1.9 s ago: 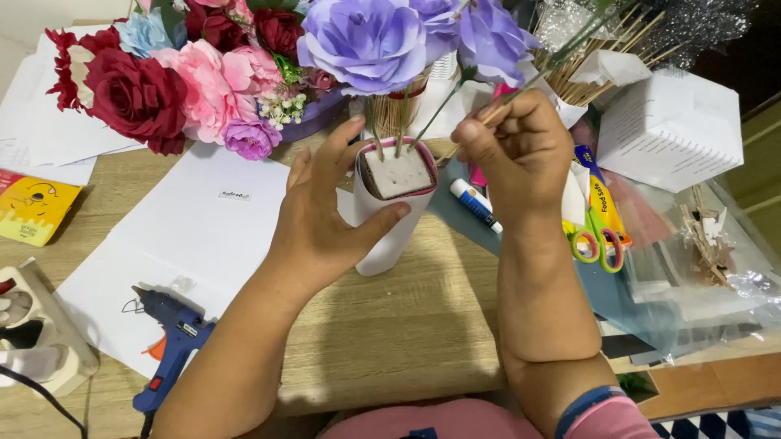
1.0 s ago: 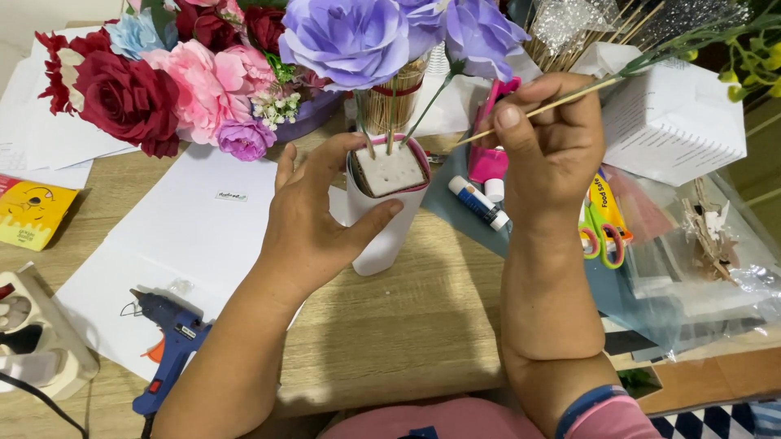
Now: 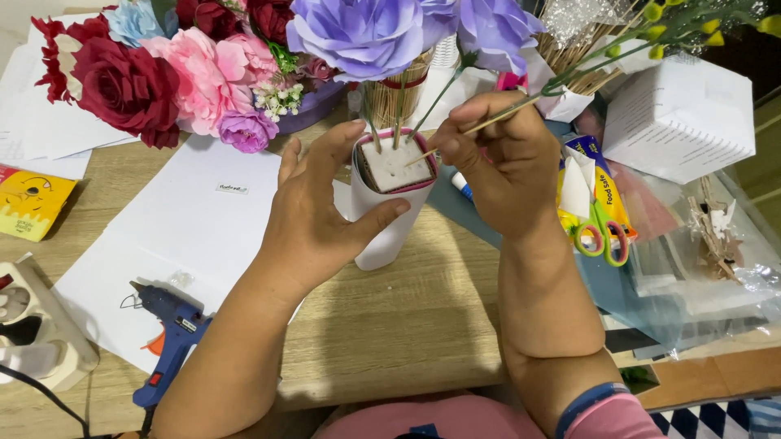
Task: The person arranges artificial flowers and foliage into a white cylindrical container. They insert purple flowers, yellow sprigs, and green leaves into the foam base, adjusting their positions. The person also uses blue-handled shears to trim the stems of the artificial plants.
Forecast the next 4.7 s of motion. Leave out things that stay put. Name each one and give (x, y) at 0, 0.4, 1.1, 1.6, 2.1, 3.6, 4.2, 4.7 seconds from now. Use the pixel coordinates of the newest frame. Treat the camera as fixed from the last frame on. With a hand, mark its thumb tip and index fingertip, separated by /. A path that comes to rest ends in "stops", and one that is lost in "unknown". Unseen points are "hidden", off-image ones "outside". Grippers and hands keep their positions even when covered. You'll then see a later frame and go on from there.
white cylindrical container with purple flowers: (389, 200) (389, 201) (389, 202) (388, 201) (400, 194) (379, 185) (368, 178) (368, 179)
yellow bud sprig on wooden skewer: (586, 66) (568, 70) (569, 63) (606, 57) (644, 54) (654, 38) (546, 11) (622, 8)
left hand: (403, 211)/(362, 130) (404, 211)/(365, 134) (406, 209)/(363, 131) (404, 209)/(353, 116) (414, 217)/(359, 114) (373, 171)/(347, 106) (359, 159)/(343, 104) (369, 165)/(348, 102)
right hand: (445, 136)/(458, 118) (425, 145)/(437, 135) (421, 147)/(434, 141) (476, 113)/(485, 88) (546, 77)/(546, 67) (545, 65)/(554, 20) (505, 87)/(506, 39) (535, 66)/(563, 16)

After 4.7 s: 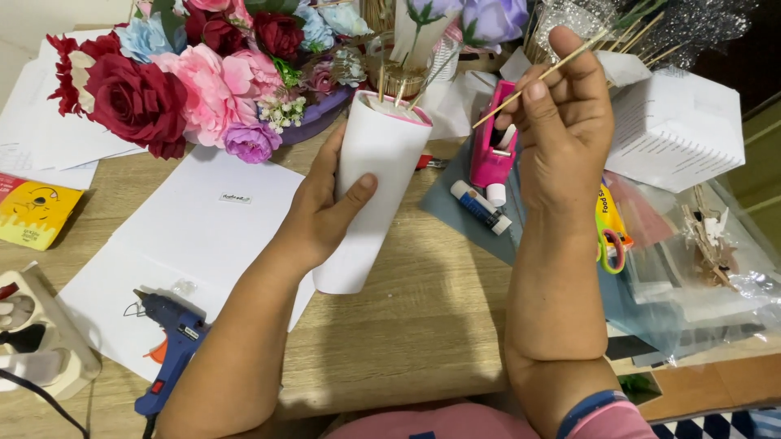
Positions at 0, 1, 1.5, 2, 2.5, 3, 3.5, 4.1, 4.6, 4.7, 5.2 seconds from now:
white cylindrical container with purple flowers: (370, 190) (376, 178) (380, 170) (380, 172) (364, 177) (348, 241) (354, 257) (323, 245) (277, 205) stops
yellow bud sprig on wooden skewer: (610, 29) (604, 51) (618, 56) (617, 61) (611, 58) (563, 232) (530, 314) (528, 312) (464, 197) (458, 201) (460, 226)
left hand: (371, 176)/(351, 116) (381, 186)/(342, 117) (380, 190)/(351, 118) (381, 193)/(357, 122) (364, 186)/(345, 118) (362, 234)/(371, 188) (368, 241)/(375, 226) (382, 267)/(380, 218) (304, 233)/(339, 193) (316, 237)/(333, 194) (344, 252)/(342, 194)
right hand: (530, 83)/(555, 36) (520, 92)/(557, 46) (532, 90)/(547, 74) (523, 93)/(541, 79) (516, 94)/(534, 85) (495, 241)/(487, 253) (489, 319)/(481, 355) (481, 313)/(482, 308) (451, 208)/(432, 192) (420, 199)/(424, 197) (417, 209)/(421, 225)

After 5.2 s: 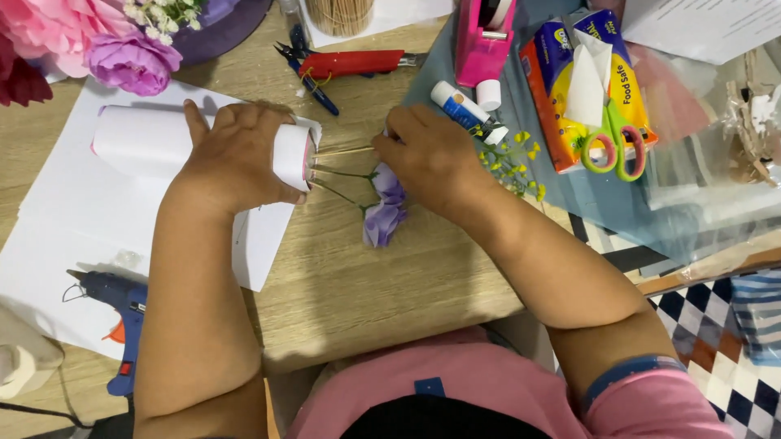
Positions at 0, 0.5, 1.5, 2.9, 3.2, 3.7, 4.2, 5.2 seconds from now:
yellow bud sprig on wooden skewer: (439, 152) (430, 152) (421, 153) (423, 152) (425, 146) (425, 144) (418, 137) (400, 138)
left hand: (302, 198)/(287, 124) (265, 112)/(272, 87) (275, 111)/(276, 83) stops
right hand: (380, 137)/(390, 155) (401, 127)/(378, 148) (378, 138)/(373, 145) (373, 141)/(367, 143) (383, 128)/(378, 136) (375, 130)/(368, 131) (369, 119)/(361, 128) (440, 153)/(432, 124)

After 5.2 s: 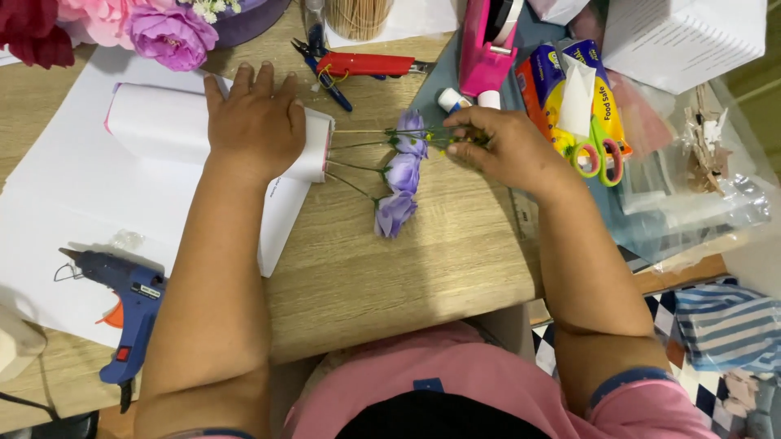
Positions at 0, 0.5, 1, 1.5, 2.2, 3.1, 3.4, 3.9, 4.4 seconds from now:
white cylindrical container with purple flowers: (220, 132) (219, 130) (220, 130) (221, 129) (220, 131) (220, 131) (222, 132) (230, 128) (259, 130)
yellow bud sprig on wooden skewer: (417, 134) (406, 135) (399, 134) (424, 140) (385, 137) (397, 144) (401, 147) (401, 147) (429, 28)
left hand: (295, 103)/(293, 79) (295, 101)/(293, 77) (295, 100)/(292, 77) (295, 99)/(294, 76) (294, 101)/(292, 77) (297, 103)/(294, 77) (296, 102)/(295, 77) (344, 144)/(313, 88) (342, 133)/(308, 65)
right hand: (451, 151)/(445, 125) (429, 135)/(423, 126) (420, 130)/(414, 125) (442, 83)/(438, 69) (370, 133)/(366, 136) (346, 129)/(340, 130) (397, 61)/(393, 39) (485, 19)/(476, 25) outside

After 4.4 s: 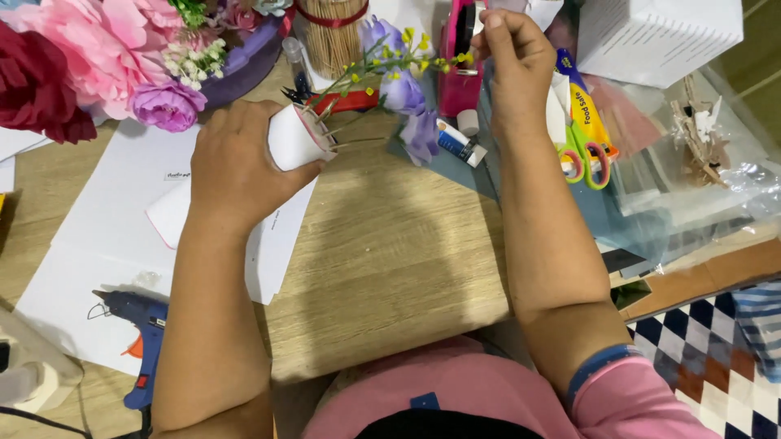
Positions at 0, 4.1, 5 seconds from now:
white cylindrical container with purple flowers: (242, 174) (258, 198) (255, 194)
yellow bud sprig on wooden skewer: (384, 67) (400, 130) (389, 134)
green and white sprig on wooden skewer: hidden (305, 8) (420, 114)
left hand: (317, 169)/(280, 114) (351, 203)/(318, 126) (335, 143)/(341, 141)
right hand: (493, 21)/(482, 21) outside (405, 109)/(396, 113)

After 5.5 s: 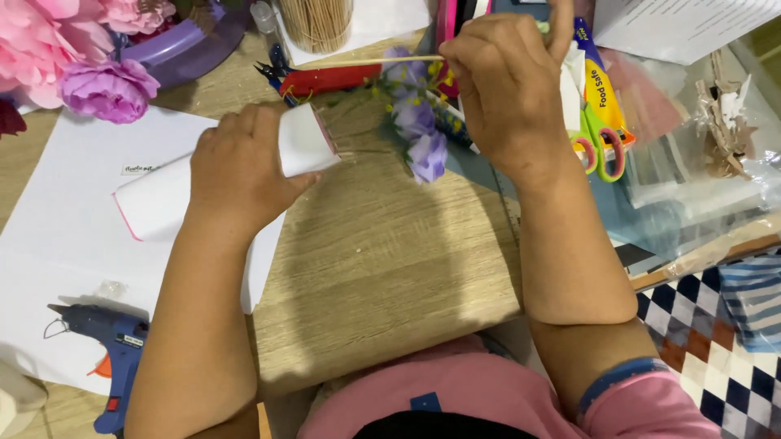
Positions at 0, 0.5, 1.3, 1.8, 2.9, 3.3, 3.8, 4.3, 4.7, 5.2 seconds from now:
white cylindrical container with purple flowers: (228, 173) (220, 125) (225, 123) (224, 127) (225, 126) (221, 122) (221, 125) (219, 125) (214, 122) (228, 136)
yellow bud sprig on wooden skewer: (406, 93) (370, 3) (404, 17) (407, 15) (409, 25) (394, 17) (398, 20) (404, 24) (389, 23) (410, 33)
green and white sprig on wooden skewer: (445, 57) (504, 50) (507, 64) (511, 60) (508, 65) (508, 65) (506, 66) (503, 66) (487, 68) (456, 81)
left hand: (313, 180)/(279, 117) (294, 106)/(227, 62) (301, 107)/(244, 73) (307, 110)/(247, 72) (307, 117)/(247, 75) (305, 111)/(235, 73) (303, 108)/(237, 73) (297, 114)/(241, 77) (305, 126)/(236, 77) (312, 111)/(260, 76)
right hand: (458, 46)/(449, 50) (493, 31)/(462, 56) (472, 44)/(438, 70) (462, 38)/(439, 68) (468, 45)/(445, 74) (461, 52)/(442, 83) (456, 52)/(439, 84) (456, 55)/(439, 83) (449, 58)/(432, 88) (387, 108)/(366, 108)

